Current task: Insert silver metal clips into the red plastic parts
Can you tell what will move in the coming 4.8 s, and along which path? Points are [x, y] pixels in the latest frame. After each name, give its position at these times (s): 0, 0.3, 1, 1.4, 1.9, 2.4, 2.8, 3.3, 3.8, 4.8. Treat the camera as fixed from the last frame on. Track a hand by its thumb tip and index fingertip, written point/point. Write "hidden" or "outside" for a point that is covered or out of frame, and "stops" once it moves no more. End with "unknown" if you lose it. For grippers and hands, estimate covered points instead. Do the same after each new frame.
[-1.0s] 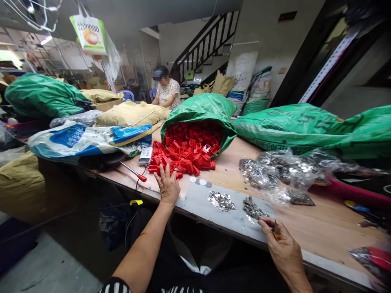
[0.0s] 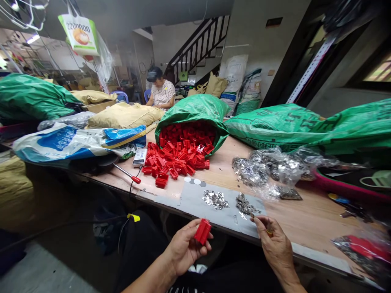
red plastic part: [203, 232] [206, 243] [205, 244] [195, 221] [194, 224] [196, 228] [196, 228] [201, 234] [203, 241] [198, 234]
small yellow-handled pick tool: [269, 231] [269, 231] [269, 230] [253, 225] [216, 227] [216, 226] [216, 227] [217, 227] [218, 236] hidden
silver metal clip: [252, 216] [252, 216] [252, 216] [235, 216] [203, 221] [203, 222] [204, 223] hidden hidden hidden
left hand: [202, 224]/[207, 223] [206, 236]/[209, 231] [215, 255]/[203, 238] [201, 225]/[197, 214] [197, 227]/[200, 218] [201, 231]/[201, 220] [201, 231]/[200, 220] [201, 234]/[205, 223] [206, 245]/[209, 232] [201, 242]/[199, 228]
right hand: [255, 218]/[256, 218] [255, 218]/[256, 218] [255, 219]/[255, 219] [240, 218]/[239, 217] [208, 225]/[204, 224] [208, 223]/[202, 225] [208, 225]/[205, 225] [206, 225]/[211, 227] [207, 236]/[212, 235] [223, 211]/[220, 210]

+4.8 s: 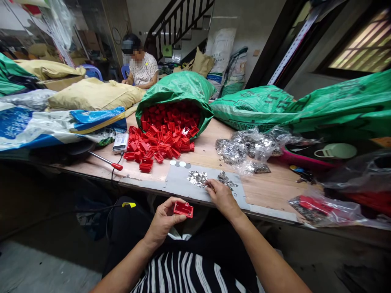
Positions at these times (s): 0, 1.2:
left hand: [186, 216]/[185, 204] [188, 207]/[187, 197]
right hand: [207, 187]/[204, 186] [189, 197]/[194, 202]

